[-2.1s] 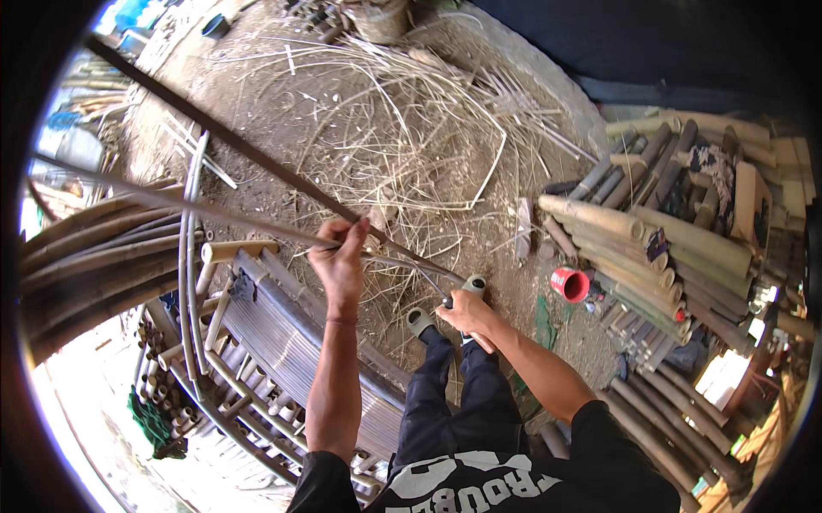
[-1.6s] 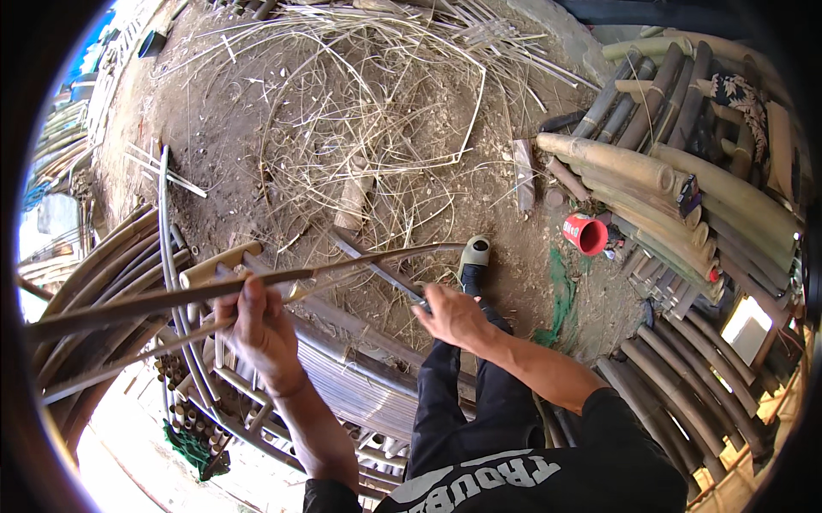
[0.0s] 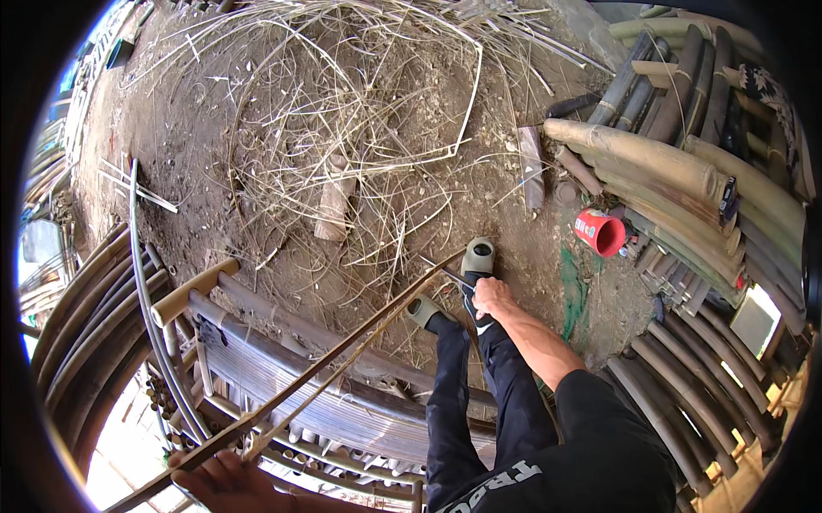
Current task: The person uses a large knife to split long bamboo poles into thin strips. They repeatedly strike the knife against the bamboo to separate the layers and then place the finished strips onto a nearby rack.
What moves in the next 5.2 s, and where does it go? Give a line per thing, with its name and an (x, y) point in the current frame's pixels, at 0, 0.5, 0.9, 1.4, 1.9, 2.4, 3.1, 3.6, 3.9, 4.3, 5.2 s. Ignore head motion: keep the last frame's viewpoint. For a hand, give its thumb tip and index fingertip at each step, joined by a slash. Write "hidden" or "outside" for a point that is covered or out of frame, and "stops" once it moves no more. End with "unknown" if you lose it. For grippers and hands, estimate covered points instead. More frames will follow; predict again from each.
large knife with wooden handle: (462, 285) (447, 287) (571, 234) hidden hidden (108, 329) (91, 315) (106, 332) (151, 468) (137, 465) (396, 416)
long dark-skinned bamboo strip: (302, 378) (295, 395) outside hidden outside (306, 407) outside outside outside outside (358, 477)
thin pale bamboo strip: (321, 387) (317, 390) (196, 459) (51, 331) (125, 431) (277, 417) stops
left hand: (167, 466)/(166, 441) outside/(144, 504) unknown
right hand: (476, 297)/(480, 298) (471, 307)/(480, 297) (577, 247)/(583, 253) unknown

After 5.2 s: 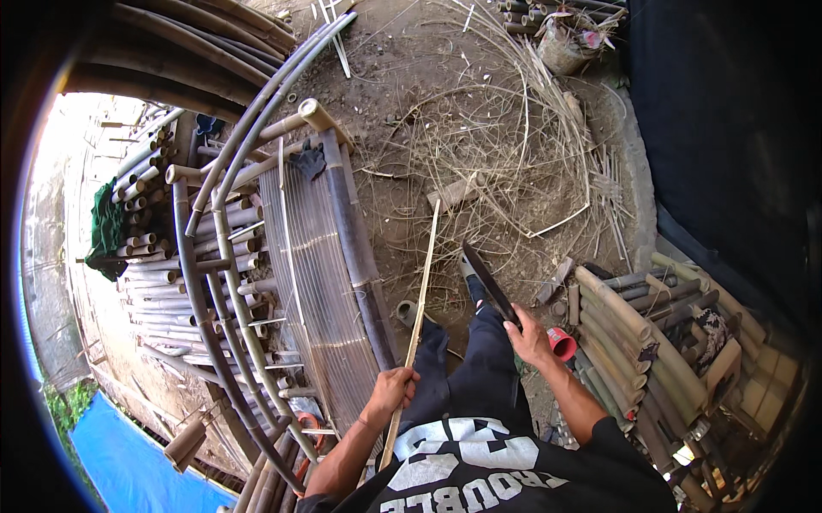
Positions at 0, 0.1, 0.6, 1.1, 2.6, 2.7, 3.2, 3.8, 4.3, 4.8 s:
large knife with wooden handle: (496, 292) (487, 289) (454, 289) (452, 284) (477, 197) (460, 192) (429, 178) (445, 174) (497, 97) (510, 89)
long dark-skinned bamboo strip: (419, 321) (424, 319) (447, 293) (451, 285) (459, 238) (443, 237) (397, 197) (433, 194) (457, 206) (457, 213)
left hand: (408, 369)/(416, 381) (418, 365)/(425, 377) (445, 337)/(454, 355) (451, 337)/(459, 355) (437, 402)/(424, 389) (422, 343)/(422, 325) (407, 268)/(415, 254) (420, 350)/(419, 327) (413, 409)/(413, 389) (403, 423)/(402, 403)
right hand: (509, 321)/(513, 305) (501, 313)/(505, 304) (473, 301)/(488, 303) (470, 293)/(481, 298) (454, 202)/(454, 216) (435, 214)/(435, 229) (453, 212)/(480, 190) (481, 213)/(496, 195) (533, 148)/(535, 153) (544, 125)/(546, 125)

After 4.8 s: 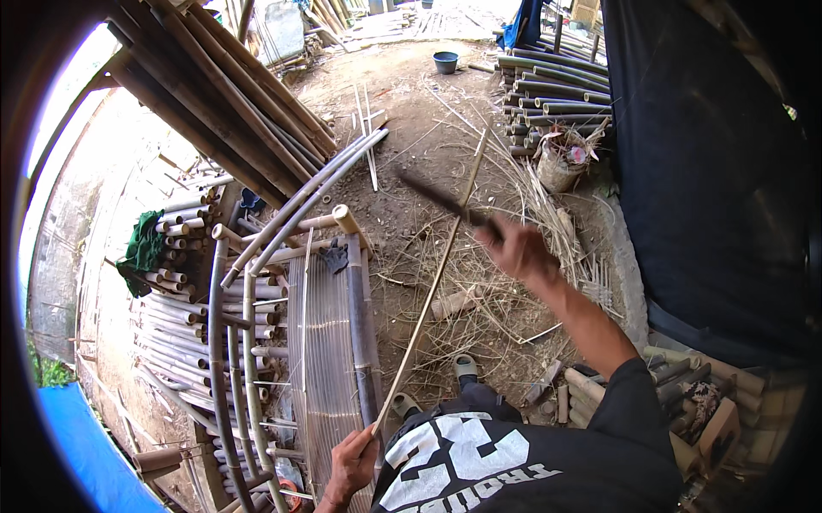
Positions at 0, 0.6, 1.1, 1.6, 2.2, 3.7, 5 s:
large knife with wooden handle: (465, 213) (504, 144) (402, 302) (458, 205) (495, 168) (459, 202) (445, 240)
long dark-skinned bamboo strip: (432, 295) (413, 292) (410, 267) (434, 276) (452, 291) (438, 288) (407, 278)
left hand: (375, 444)/(377, 426) (361, 431)/(367, 417) (397, 344)/(404, 326) (398, 405)/(405, 386) (385, 438)/(394, 422) (399, 398)/(420, 377) (383, 391)/(410, 378)
right hand: (482, 234)/(492, 235) (524, 163)/(528, 175) (422, 323)/(438, 305) (474, 232)/(485, 237) (510, 201)/(516, 210) (474, 229)/(493, 232) (463, 270)/(479, 269)

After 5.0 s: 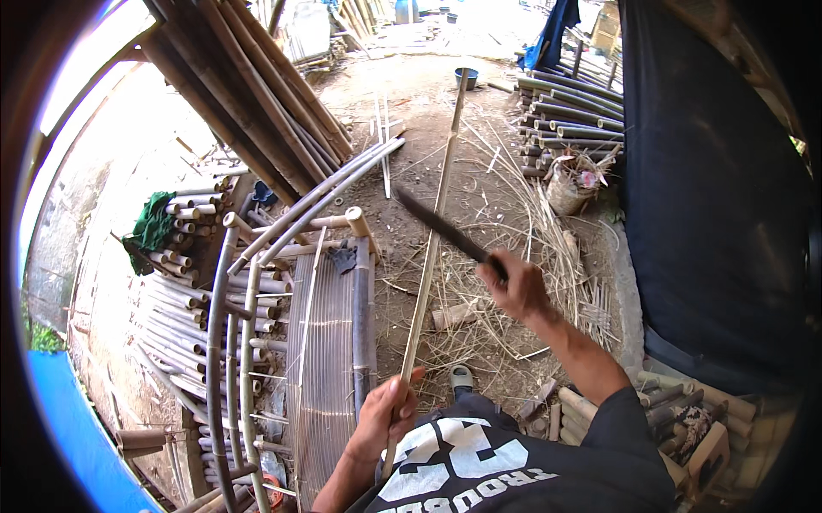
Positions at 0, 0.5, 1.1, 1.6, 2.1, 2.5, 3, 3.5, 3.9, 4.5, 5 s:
large knife with wooden handle: (465, 244) (425, 303) (496, 217) (489, 220) (487, 212) (457, 227) (423, 270) (525, 174) (447, 261) (447, 270) (450, 288)
long dark-skinned bamboo strip: (426, 276) (424, 278) (447, 299) (439, 298) (449, 297) (428, 316) (419, 309) (427, 331) (423, 342) (409, 339) (455, 338)
left hand: (394, 382)/(420, 373) (406, 363)/(422, 356) (393, 436)/(410, 435) (385, 427)/(393, 444) (393, 430)/(400, 447) (401, 392)/(426, 386) (407, 363)/(419, 349) (399, 417)/(413, 406) (403, 414)/(410, 402) (407, 389)/(414, 386) (438, 407)/(445, 400)
right hand: (480, 272)/(493, 275) (440, 323)/(461, 303) (510, 239)/(526, 235) (501, 244)/(520, 253) (505, 240)/(511, 248) (438, 243)/(443, 259) (436, 289)/(459, 276) (530, 186)/(532, 208) (461, 278)/(479, 270) (468, 291)/(481, 284) (519, 207)/(518, 228)

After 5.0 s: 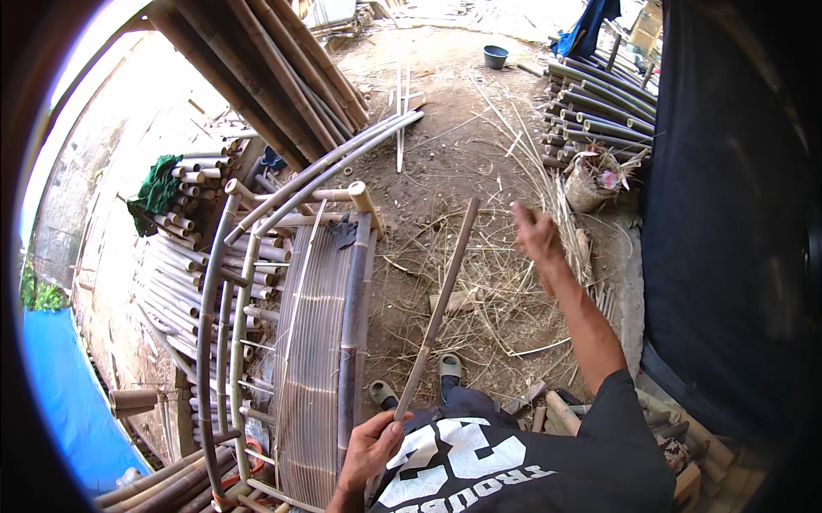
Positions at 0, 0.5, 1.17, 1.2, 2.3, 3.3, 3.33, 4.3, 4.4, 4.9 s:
large knife with wooden handle: (426, 294) (430, 309) (392, 193) (382, 193) (336, 320) (534, 123) (531, 121) (354, 348) (367, 318) (411, 269)
long dark-skinned bamboo strip: (425, 349) (175, 297) (343, 276) (340, 274) (342, 262) (439, 281) (439, 279) (359, 284) (364, 287) (388, 281)
left hand: (396, 420)/(406, 412) (136, 281)/(174, 285) (306, 403)/(317, 391) (304, 403)/(318, 393) (311, 433)/(311, 418) (315, 475)/(313, 482) (315, 475)/(312, 482) (364, 412)/(353, 352) (369, 426)/(353, 361) (354, 453)/(350, 410)
right hand: (517, 210)/(515, 231) (420, 315)/(418, 325) (368, 204)/(376, 216) (362, 204)/(373, 216) (352, 319)/(383, 304) (544, 145)/(568, 152) (544, 145)/(569, 150) (367, 373)/(400, 352) (382, 352)/(416, 337) (424, 305)/(453, 296)

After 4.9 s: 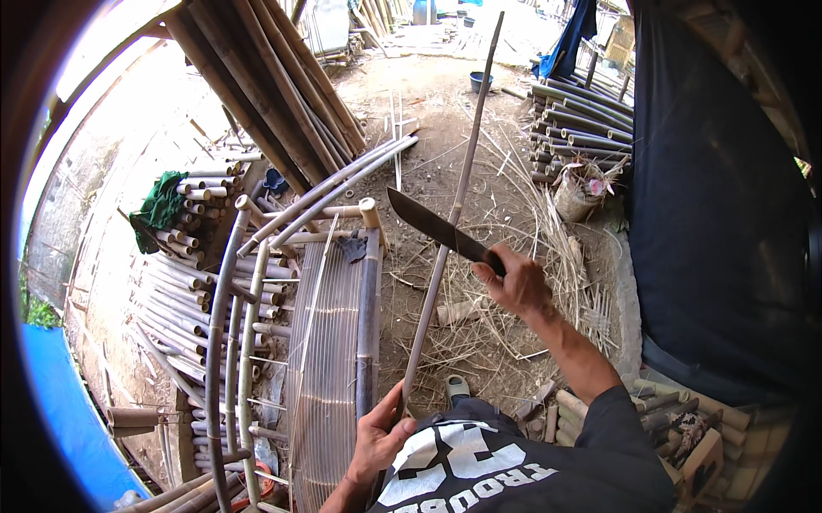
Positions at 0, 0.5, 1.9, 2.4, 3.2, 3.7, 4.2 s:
large knife with wooden handle: (460, 242) (448, 285) (583, 140) (627, 148) (424, 329) (503, 225) (427, 330)
long dark-skinned bamboo strip: (444, 250) (467, 252) (501, 283) (501, 295) (440, 273) (453, 288) (436, 280)
left hand: (418, 419)/(406, 379) (409, 423)/(412, 399) (367, 482)/(376, 463) (340, 490)/(354, 475) (435, 396)/(424, 357) (413, 429)/(418, 403) (396, 401)/(409, 422)
right hand: (475, 268)/(493, 267) (478, 282)/(490, 274) (596, 164)/(599, 176) (632, 155)/(641, 175) (437, 351)/(461, 334) (511, 257)/(524, 265) (439, 358)/(462, 337)

